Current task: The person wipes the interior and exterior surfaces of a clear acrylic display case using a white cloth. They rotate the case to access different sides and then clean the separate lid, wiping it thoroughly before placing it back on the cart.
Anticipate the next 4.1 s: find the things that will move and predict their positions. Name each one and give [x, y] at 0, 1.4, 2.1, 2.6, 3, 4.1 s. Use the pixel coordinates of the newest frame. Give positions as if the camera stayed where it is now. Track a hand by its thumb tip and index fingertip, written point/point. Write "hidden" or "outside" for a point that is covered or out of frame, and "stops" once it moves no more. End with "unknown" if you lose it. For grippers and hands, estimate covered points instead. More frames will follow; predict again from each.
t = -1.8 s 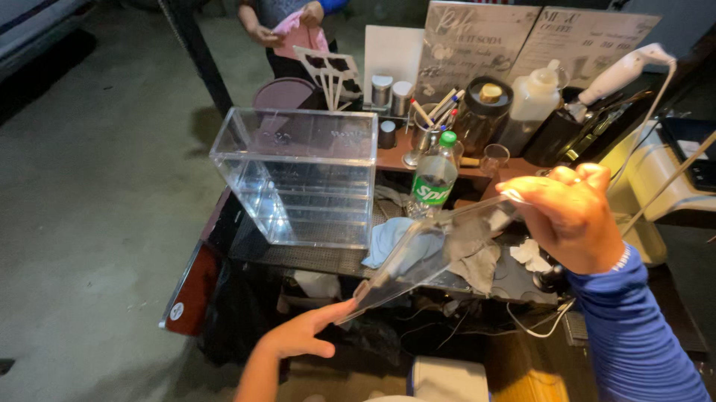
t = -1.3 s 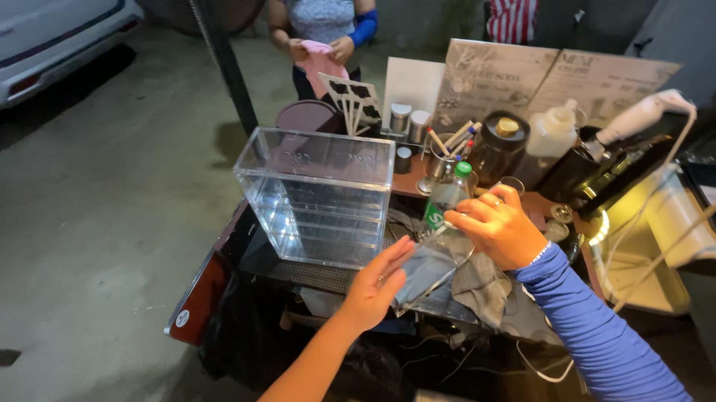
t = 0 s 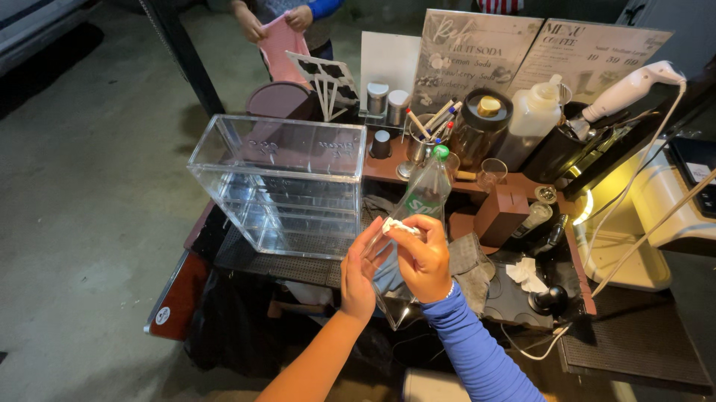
clear acrylic lid: [409, 229] [408, 235] [406, 239] [404, 247] [414, 240] [402, 238]
small white wiping cloth: [396, 227] [368, 264] [387, 249] [428, 191] [446, 169] [364, 259]
left hand: [353, 247]/[377, 221] [350, 256]/[372, 227] [375, 263]/[379, 236] [384, 259]/[390, 238] [385, 260]/[393, 239] [337, 252]/[375, 220]
right hand: [401, 240]/[391, 228] [369, 273]/[381, 265] [387, 256]/[400, 249] [428, 193]/[441, 189] [441, 171]/[456, 168] [371, 268]/[374, 256]

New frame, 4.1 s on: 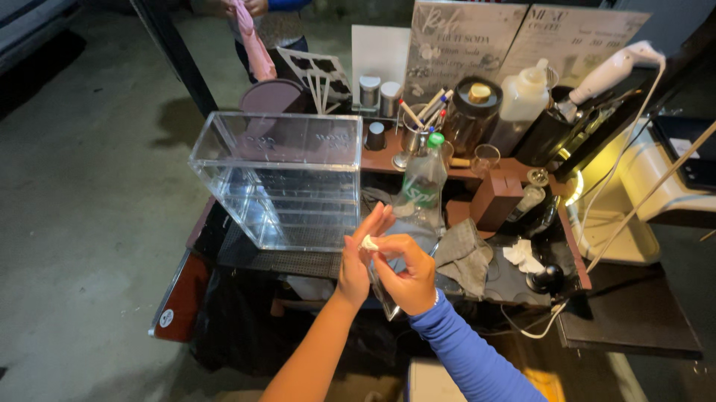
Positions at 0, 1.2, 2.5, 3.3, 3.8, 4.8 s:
clear acrylic lid: [405, 221] [409, 225] [409, 223] [414, 227] [418, 235] [67, 291]
small white wiping cloth: [369, 243] hidden [385, 293] [398, 311] [356, 325] [202, 376]
left hand: [343, 237]/[378, 207] [368, 242]/[372, 206] [369, 237]/[370, 211] [393, 259]/[380, 223] [409, 295]/[410, 271] [148, 373]/[145, 306]
right hand: [377, 252]/[379, 239] [375, 268]/[372, 258] [394, 300]/[388, 293] [392, 313]/[398, 308] [399, 324]/[400, 314] [227, 378]/[205, 379]

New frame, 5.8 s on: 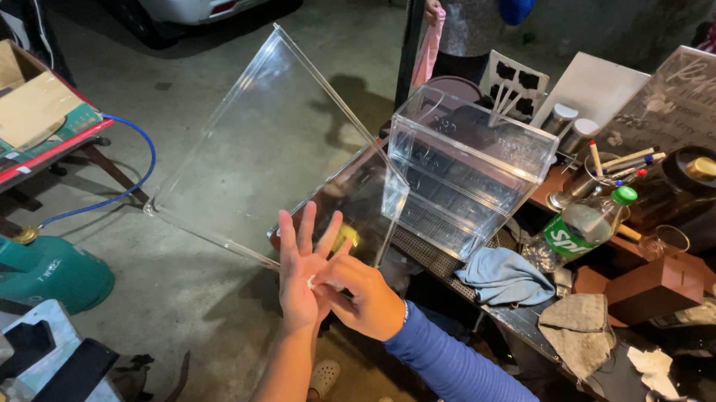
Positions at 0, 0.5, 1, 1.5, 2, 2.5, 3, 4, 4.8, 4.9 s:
clear acrylic lid: [280, 173] [274, 165] [264, 153] [268, 148] [268, 155] [301, 180] [294, 185] [289, 181] [284, 123] [281, 112]
small white wiping cloth: [312, 281] [337, 290] [356, 286] [356, 288] [357, 290] [334, 237] [327, 288] [363, 219] [378, 232] [375, 229]
left hand: [290, 259]/[283, 210] [283, 249]/[278, 202] [272, 242]/[265, 195] [283, 240]/[276, 192] [264, 235]/[260, 194] [273, 234]/[276, 198] [265, 239]/[267, 201] [264, 235]/[266, 198] [249, 179]/[257, 142] [250, 168]/[256, 128]
right hand: [325, 293]/[318, 282] [347, 294]/[342, 287] [365, 294]/[361, 288] [342, 285]/[338, 275] [364, 298]/[362, 291] [347, 255]/[344, 248] [349, 280]/[347, 275] [371, 230]/[373, 224] [390, 242]/[384, 231] [386, 237]/[384, 224]

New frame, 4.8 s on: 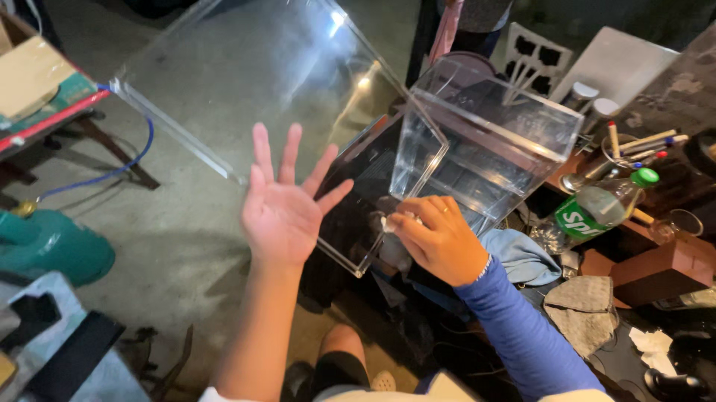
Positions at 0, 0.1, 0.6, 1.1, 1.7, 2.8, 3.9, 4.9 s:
clear acrylic lid: [289, 106] [285, 94] [290, 84] [265, 91] [269, 104] [249, 107] [238, 99] [344, 162]
small white wiping cloth: [388, 223] [385, 220] [356, 222] [354, 240] hidden [369, 208] [391, 196] [310, 196]
left hand: [252, 168]/[259, 126] [252, 155]/[258, 111] [314, 219]/[306, 157] [307, 216]/[293, 163] [318, 228]/[307, 180] [312, 245]/[306, 194] [234, 216]/[250, 175] [261, 199]/[303, 182]
right hand: [400, 234]/[394, 222] [396, 229]/[394, 216] [375, 231]/[360, 218] [350, 261]/[331, 249] [347, 268]/[341, 255] [359, 216]/[362, 207] [398, 183]/[390, 190] [318, 226]/[312, 205]

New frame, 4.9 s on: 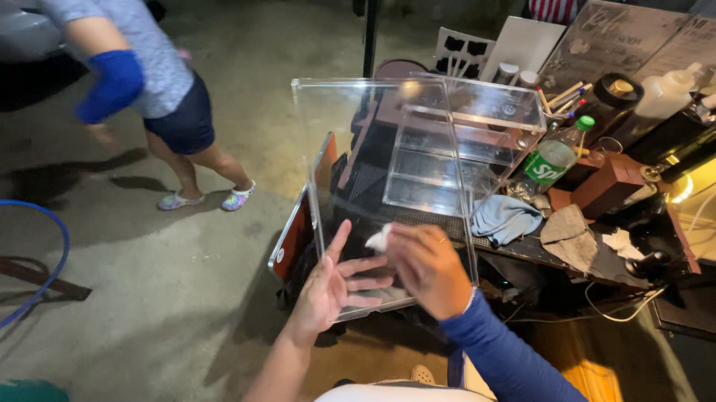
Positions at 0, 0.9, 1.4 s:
clear acrylic lid: [386, 195] [430, 257] [424, 252]
small white wiping cloth: [379, 239] [392, 159] [399, 155]
left hand: [324, 259]/[345, 227] [367, 323]/[379, 271] [357, 336]/[372, 288]
right hand: [397, 264]/[390, 246] [407, 184]/[402, 175] [408, 167]/[410, 154]

